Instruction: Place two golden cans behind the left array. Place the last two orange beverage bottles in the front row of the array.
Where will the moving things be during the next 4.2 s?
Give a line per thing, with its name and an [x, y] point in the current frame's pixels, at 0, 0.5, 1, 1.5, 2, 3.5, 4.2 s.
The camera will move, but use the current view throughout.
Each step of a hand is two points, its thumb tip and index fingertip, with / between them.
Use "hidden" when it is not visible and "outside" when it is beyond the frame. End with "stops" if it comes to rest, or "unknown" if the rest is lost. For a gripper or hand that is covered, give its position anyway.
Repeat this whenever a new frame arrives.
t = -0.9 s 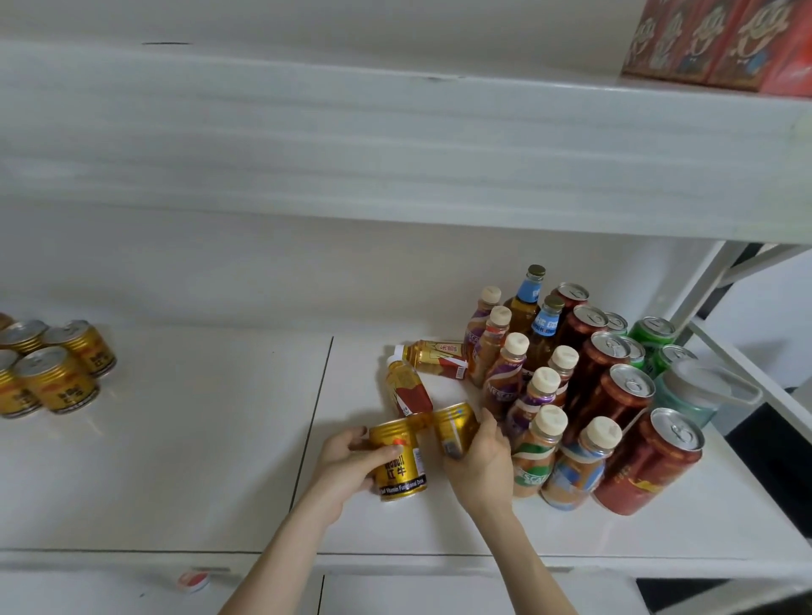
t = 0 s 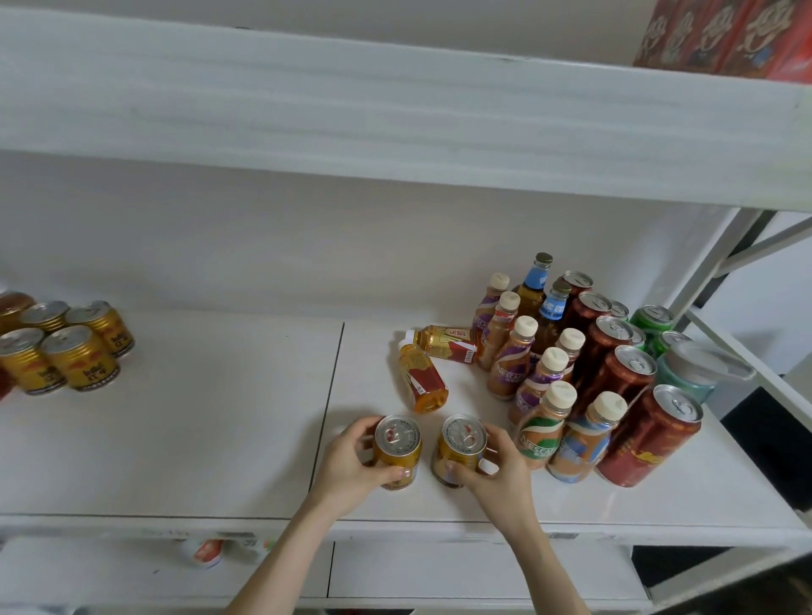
golden drink can: [397, 450] [267, 449] [129, 444] outside outside outside outside
golden drink can: [459, 449] [351, 457] [203, 440] [58, 422] [48, 395] [61, 393] [61, 393]
left hand: [409, 478]/[392, 425] [269, 479]/[267, 427] [126, 474]/[118, 420] outside outside outside [164, 436]/[180, 413]
right hand: [448, 470]/[468, 430] [333, 480]/[358, 436] [176, 464]/[209, 416] [18, 440]/[68, 397] [11, 409]/[55, 370] [40, 415]/[110, 371] [244, 435]/[295, 406]

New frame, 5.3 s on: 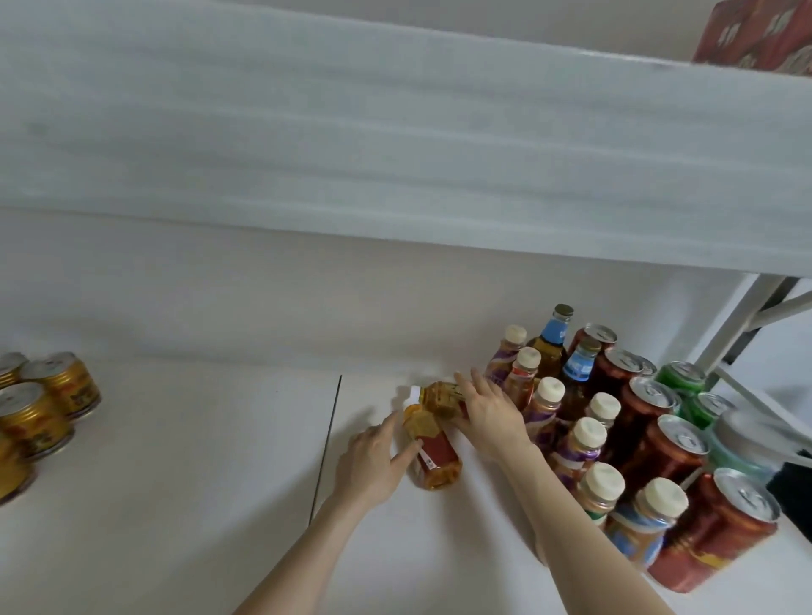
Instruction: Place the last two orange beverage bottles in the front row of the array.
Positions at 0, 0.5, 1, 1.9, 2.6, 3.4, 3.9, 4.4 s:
orange beverage bottle with white cap: [430, 444] [428, 445] [392, 458] [371, 509] [173, 559] outside outside outside
orange beverage bottle with white cap: [445, 399] [443, 398] [440, 421] [446, 497] [276, 551] outside outside outside
left hand: [420, 439]/[400, 407] [440, 441]/[410, 399] [399, 484]/[372, 407] [375, 552]/[364, 481] outside/[172, 525] outside outside outside
right hand: [450, 412]/[460, 368] [452, 404]/[451, 379] [436, 436]/[452, 405] [435, 523]/[454, 475] [251, 586]/[294, 516] outside outside outside

